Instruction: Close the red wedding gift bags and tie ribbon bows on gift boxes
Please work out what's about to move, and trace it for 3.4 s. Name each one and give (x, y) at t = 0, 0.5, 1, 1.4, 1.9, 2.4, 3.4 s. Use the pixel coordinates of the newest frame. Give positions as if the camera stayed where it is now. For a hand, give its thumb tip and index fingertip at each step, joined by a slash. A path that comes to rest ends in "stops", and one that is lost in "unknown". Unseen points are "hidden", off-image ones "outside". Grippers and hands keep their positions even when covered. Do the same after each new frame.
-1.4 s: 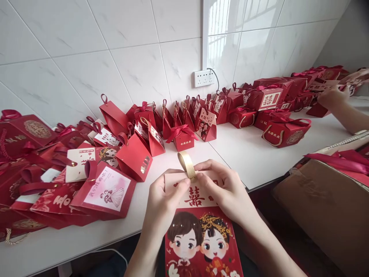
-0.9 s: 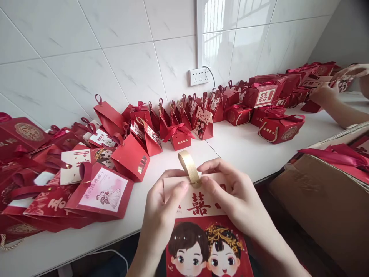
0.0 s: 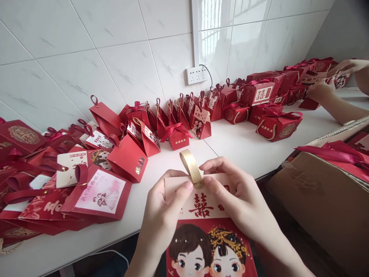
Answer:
red gift bag with cartoon couple and gold loop: (205, 233) (205, 234) (202, 238) (211, 238) (215, 237) (215, 234) (215, 229)
left hand: (195, 178)/(192, 173) (185, 179)/(190, 178) (200, 185)/(200, 187) (200, 184)/(201, 184) (202, 187)/(201, 193) (201, 186)/(203, 187) (200, 182)/(203, 187)
right hand: (203, 175)/(200, 175) (207, 173)/(200, 174) (201, 179)/(205, 194) (200, 170)/(209, 187) (200, 169)/(206, 188) (201, 170)/(208, 186) (245, 162)/(218, 166)

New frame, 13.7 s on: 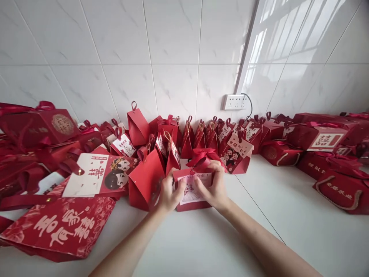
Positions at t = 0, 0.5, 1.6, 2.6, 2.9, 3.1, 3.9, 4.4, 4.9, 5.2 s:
red gift bag with pink wedding illustration: (193, 189) (187, 199) (188, 202) (190, 204) stops
left hand: (185, 177)/(185, 177) (193, 180)/(192, 167) (186, 175)/(194, 173) (188, 176)/(193, 171) (186, 178)/(194, 171) (185, 179)/(194, 170) (186, 179)/(195, 166) (187, 182)/(195, 164) stops
right hand: (197, 174)/(204, 168) (193, 183)/(197, 186) (195, 181)/(195, 184) (195, 183)/(195, 185) (194, 184)/(193, 184) (194, 183)/(193, 185) (196, 181)/(195, 178) (195, 180)/(195, 179) (195, 179)/(197, 180) (195, 178)/(198, 180)

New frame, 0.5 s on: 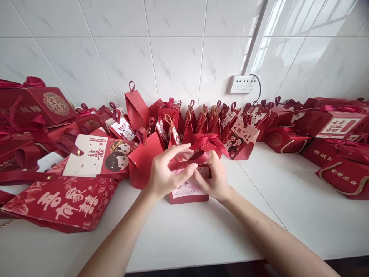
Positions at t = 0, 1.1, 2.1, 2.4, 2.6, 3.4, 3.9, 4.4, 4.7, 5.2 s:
left hand: (194, 163)/(193, 150) (188, 158)/(195, 156) (190, 159)/(195, 154) (187, 161)/(195, 154) (186, 162)/(196, 153) (187, 162)/(197, 149) stops
right hand: (195, 166)/(199, 168) (197, 164)/(197, 166) (196, 166)/(196, 168) (195, 167)/(194, 167) (196, 166)/(195, 168) (197, 164)/(197, 160) (197, 163)/(197, 162) (197, 163)/(199, 163) stops

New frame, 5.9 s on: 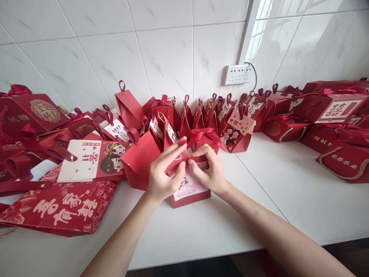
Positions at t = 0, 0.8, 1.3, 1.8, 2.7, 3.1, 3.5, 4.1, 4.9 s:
left hand: (181, 159)/(188, 141) (181, 160)/(188, 142) (182, 160)/(190, 141) (182, 160)/(188, 139) (182, 161)/(186, 139) (182, 161)/(187, 140) (185, 158)/(176, 138) (184, 158)/(183, 156) (183, 160)/(183, 157)

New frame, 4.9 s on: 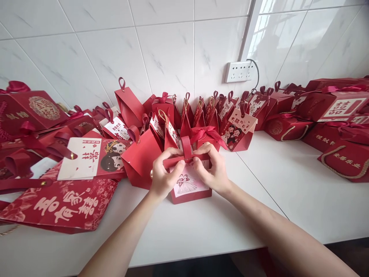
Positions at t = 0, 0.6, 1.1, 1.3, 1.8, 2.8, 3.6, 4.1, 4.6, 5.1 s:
red gift bag with pink wedding illustration: (190, 182) (190, 181) (197, 175) (192, 174) (192, 176) (192, 178) stops
left hand: (184, 160)/(184, 157) (185, 158)/(184, 156) (183, 156)/(185, 157) (176, 156)/(178, 160) (172, 159)/(177, 160) (173, 160)/(176, 164) (173, 164)/(172, 171) (173, 165)/(173, 169) (174, 165)/(172, 172) (175, 166)/(170, 174)
right hand: (195, 157)/(195, 158) (194, 157)/(196, 158) (199, 142)/(203, 145) (202, 142)/(201, 147) (206, 151)/(205, 156) (208, 153)/(205, 157) (208, 156)/(206, 160) (207, 157)/(204, 162) (208, 157)/(206, 164) (208, 158)/(206, 164)

